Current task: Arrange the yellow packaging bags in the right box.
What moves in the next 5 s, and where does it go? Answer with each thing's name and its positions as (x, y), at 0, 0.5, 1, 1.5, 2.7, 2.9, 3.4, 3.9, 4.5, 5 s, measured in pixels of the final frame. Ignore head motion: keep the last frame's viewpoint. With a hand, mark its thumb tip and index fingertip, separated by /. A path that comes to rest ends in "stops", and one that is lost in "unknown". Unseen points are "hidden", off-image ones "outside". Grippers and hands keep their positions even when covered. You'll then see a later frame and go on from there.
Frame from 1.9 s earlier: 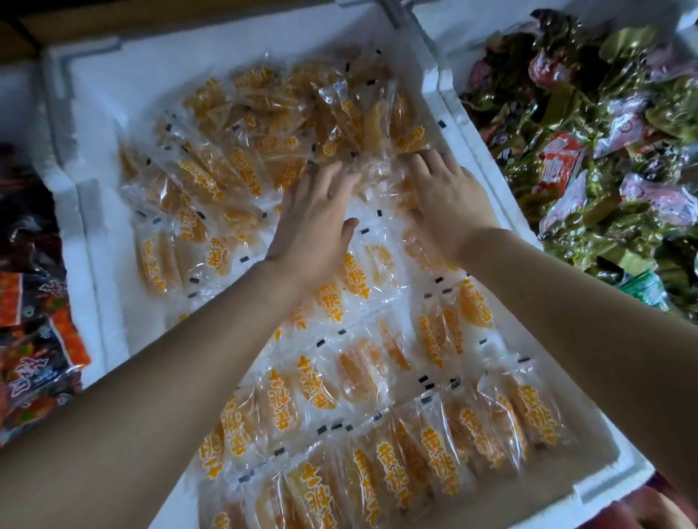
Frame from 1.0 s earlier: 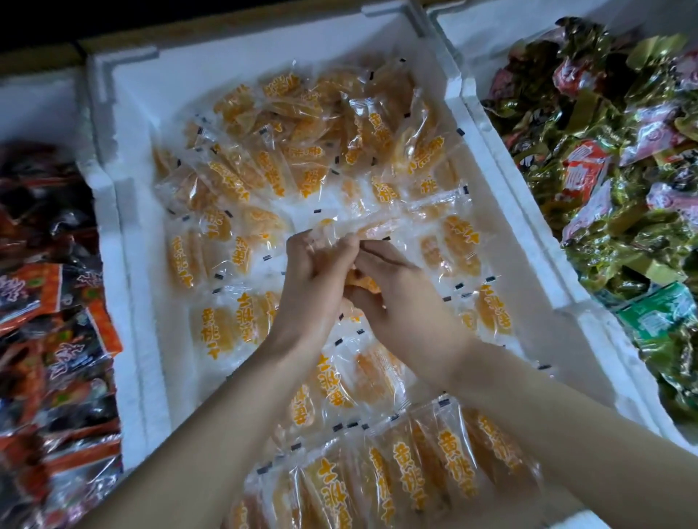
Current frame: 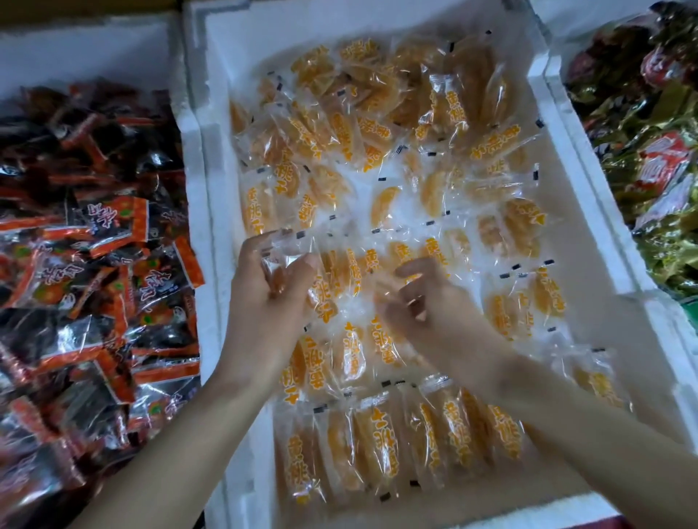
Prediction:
clear yellow dried-peach packet: (286, 262) (256, 306) (331, 347) (319, 344) hidden hidden hidden hidden hidden hidden
clear yellow dried-peach packet: (384, 205) (384, 205) (384, 205) (384, 205) (384, 205) (384, 205) (384, 205) (392, 194) (419, 236) (434, 280)
clear yellow dried-peach packet: hidden hidden hidden hidden hidden hidden hidden (477, 172) (470, 235) (486, 273)
left hand: (308, 250)/(294, 229) (285, 292)/(271, 270) (347, 321)/(350, 312) (327, 322)/(334, 311) (404, 361)/(419, 325) (407, 351)/(417, 323) (401, 225)/(394, 191) (387, 213)/(384, 165) (433, 250)/(431, 219) (461, 283)/(459, 267)
right hand: (371, 304)/(387, 278) (351, 347)/(363, 308) (345, 377)/(359, 363) (397, 327)/(405, 337) (469, 309)/(467, 308) (466, 317)/(486, 303) (420, 197)/(439, 202) (459, 186)/(482, 185) (461, 243)/(461, 207) (457, 285)/(471, 262)

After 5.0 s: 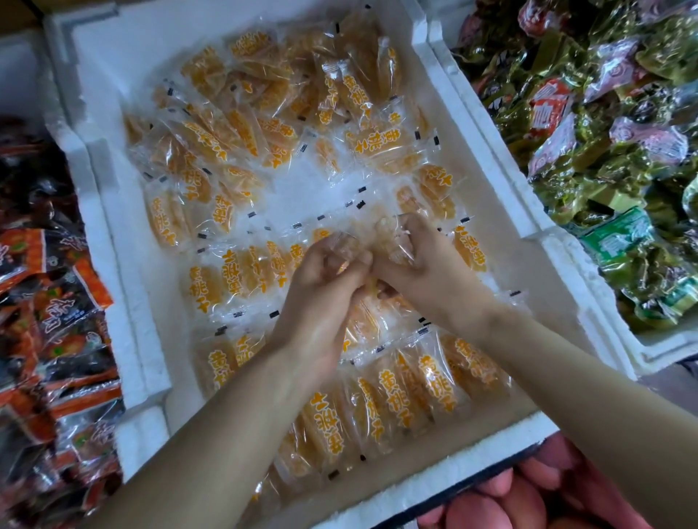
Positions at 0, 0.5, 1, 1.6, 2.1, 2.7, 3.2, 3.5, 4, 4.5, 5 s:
clear yellow dried-peach packet: (344, 256) (369, 263) (378, 279) (382, 289) (419, 271) (434, 289) (424, 281) (416, 285) stops
clear yellow dried-peach packet: (390, 240) (401, 268) (475, 258) (464, 252) (470, 254) (470, 254) (463, 256) (446, 256) (453, 261) stops
left hand: (366, 253)/(365, 239) (357, 234)/(378, 251) (386, 246)/(387, 255) (391, 266)/(384, 261) (414, 269)/(416, 240) (438, 260)/(447, 241) (430, 248)/(427, 225) (415, 258)/(412, 243) (420, 260)/(413, 234) (390, 239)/(392, 216) (381, 156)/(374, 124)
right hand: (365, 257)/(377, 232) (383, 278)/(393, 218) (470, 265)/(476, 232) (455, 245)/(453, 220) (429, 294)/(438, 285) (434, 309)/(444, 272) (477, 270)/(478, 247) (461, 266)/(461, 248) (448, 274)/(446, 241) (437, 219)/(425, 179) (425, 195)/(411, 156)

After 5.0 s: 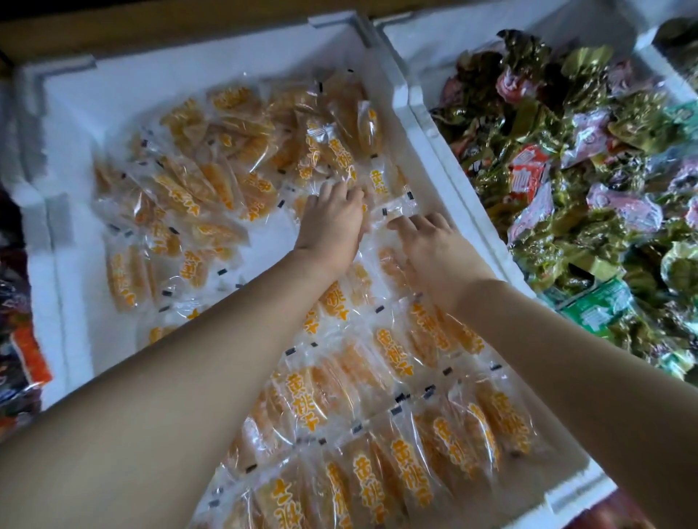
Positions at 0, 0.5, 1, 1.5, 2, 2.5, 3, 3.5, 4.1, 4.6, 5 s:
clear yellow dried-peach packet: (360, 207) (352, 285) (332, 290) (295, 298) (260, 335) (240, 393) (300, 435) (298, 436) (331, 469) outside (371, 514)
clear yellow dried-peach packet: (381, 224) (381, 224) (381, 224) (374, 225) (363, 286) (328, 377) hidden hidden hidden hidden hidden
left hand: (362, 212)/(355, 180) (345, 234)/(359, 268) (337, 261)/(349, 280) (299, 272)/(284, 265) (269, 307)/(248, 301) (247, 363)/(221, 359) (307, 405)/(303, 400) (297, 387)/(303, 388) (315, 396)/(317, 398) (353, 471)/(354, 457) (333, 528)/(320, 460)
right hand: (406, 253)/(392, 214) (383, 263)/(376, 258) (321, 326)/(319, 308) (397, 229)/(382, 193) (343, 298)/(354, 283) (307, 378)/(323, 321) (305, 448)/(314, 400) (395, 324)/(402, 310) (335, 444)/(334, 425) (352, 499)/(350, 461) (357, 453)/(342, 426)

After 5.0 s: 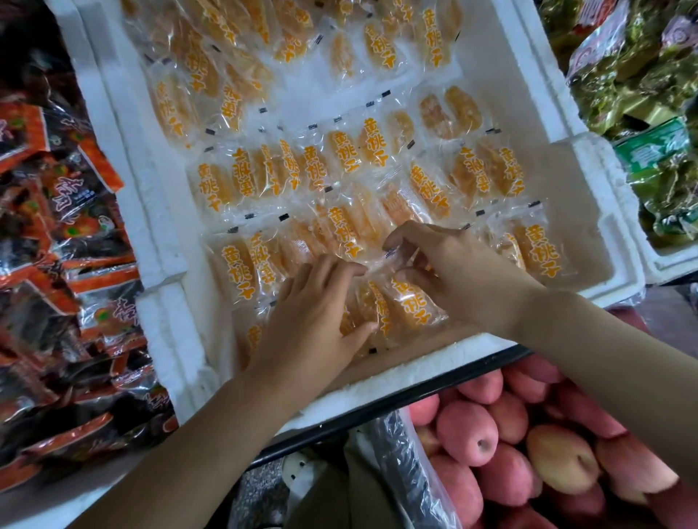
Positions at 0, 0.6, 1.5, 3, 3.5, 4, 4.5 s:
clear yellow dried-peach packet: (170, 108) (170, 108) (160, 105) (164, 160) (221, 195) (116, 203) (75, 251)
clear yellow dried-peach packet: hidden hidden (277, 42) (196, 118) (249, 160) (298, 263) (256, 352)
clear yellow dried-peach packet: hidden hidden hidden hidden hidden (176, 239) (136, 294)
left hand: (376, 324)/(363, 275) (322, 210)/(311, 193) (193, 91)/(177, 74) (185, 146)/(180, 134) (278, 196)/(237, 165) (191, 210)/(124, 163) (158, 260)/(88, 206)
right hand: (398, 267)/(385, 244) (369, 194)/(364, 159) (254, 40)/(240, 17) (161, 129)/(180, 140) (222, 154)/(228, 166) (263, 266)/(273, 257) (234, 324)/(236, 319)

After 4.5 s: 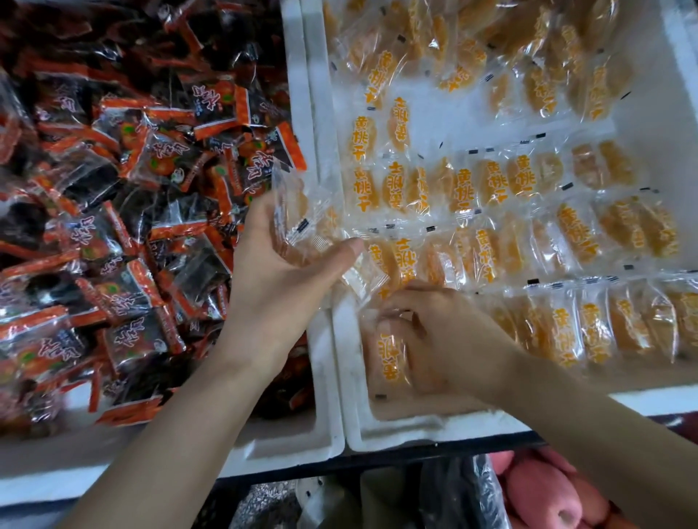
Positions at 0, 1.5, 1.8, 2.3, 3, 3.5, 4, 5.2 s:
clear yellow dried-peach packet: (297, 216) (391, 266) (373, 258) (380, 265) (468, 276) (427, 250) (435, 267) (519, 318)
clear yellow dried-peach packet: (358, 267) (434, 290) (449, 342) (424, 353) (416, 354) stops
clear yellow dried-peach packet: hidden hidden (404, 276) (413, 284) (510, 311) (503, 318) (505, 334) hidden
left hand: (362, 241)/(318, 179) (429, 278)/(412, 226) (411, 273)/(392, 216) (421, 287)/(407, 233) (512, 308)/(496, 260) (441, 241)/(436, 250) (437, 283)/(438, 251) (550, 319)/(508, 255)
right hand: (376, 319)/(372, 314) (430, 316)/(446, 255) (432, 331)/(452, 299) (429, 322)/(450, 310) (499, 328)/(516, 264) (499, 317)/(509, 295) (492, 314)/(485, 288) (550, 353)/(532, 328)

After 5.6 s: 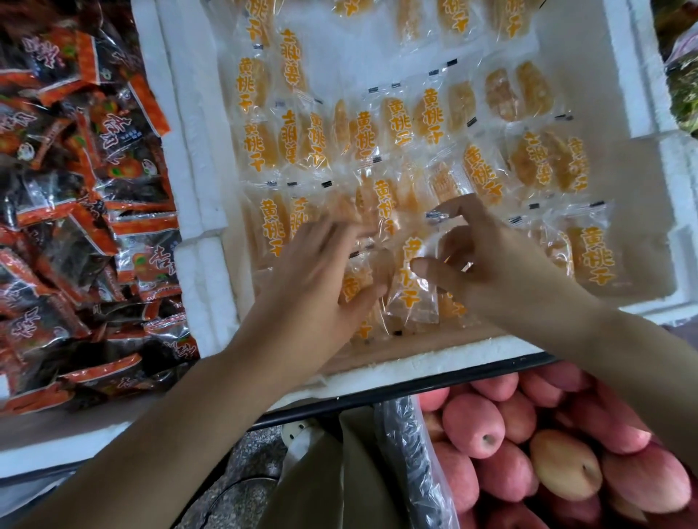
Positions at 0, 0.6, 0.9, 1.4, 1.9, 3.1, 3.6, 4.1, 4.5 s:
clear yellow dried-peach packet: (412, 275) (399, 292) (392, 294) stops
clear yellow dried-peach packet: (249, 84) (249, 84) (249, 84) (249, 84) (234, 2) (234, 73) (191, 98) (152, 82) (147, 85)
clear yellow dried-peach packet: (291, 58) (291, 58) (291, 58) (278, 27) outside (267, 52) (229, 74) (190, 54) (180, 55)
clear yellow dried-peach packet: hidden hidden hidden (316, 48) (345, 24) (350, 20) (274, 115) (241, 134) (227, 136)
left hand: (386, 285)/(371, 231) (365, 316)/(364, 259) (347, 151)/(339, 115) (316, 73)/(293, 38) outside (280, 47)/(254, 80) (190, 108)/(191, 113) (194, 57)/(181, 79) (195, 72)/(152, 82)
right hand: (410, 258)/(426, 229) (402, 336)/(378, 267) (390, 115)/(387, 79) (346, 8)/outside outside outside (280, 88)/(271, 95) (245, 95)/(238, 69) (281, 127)/(263, 77)

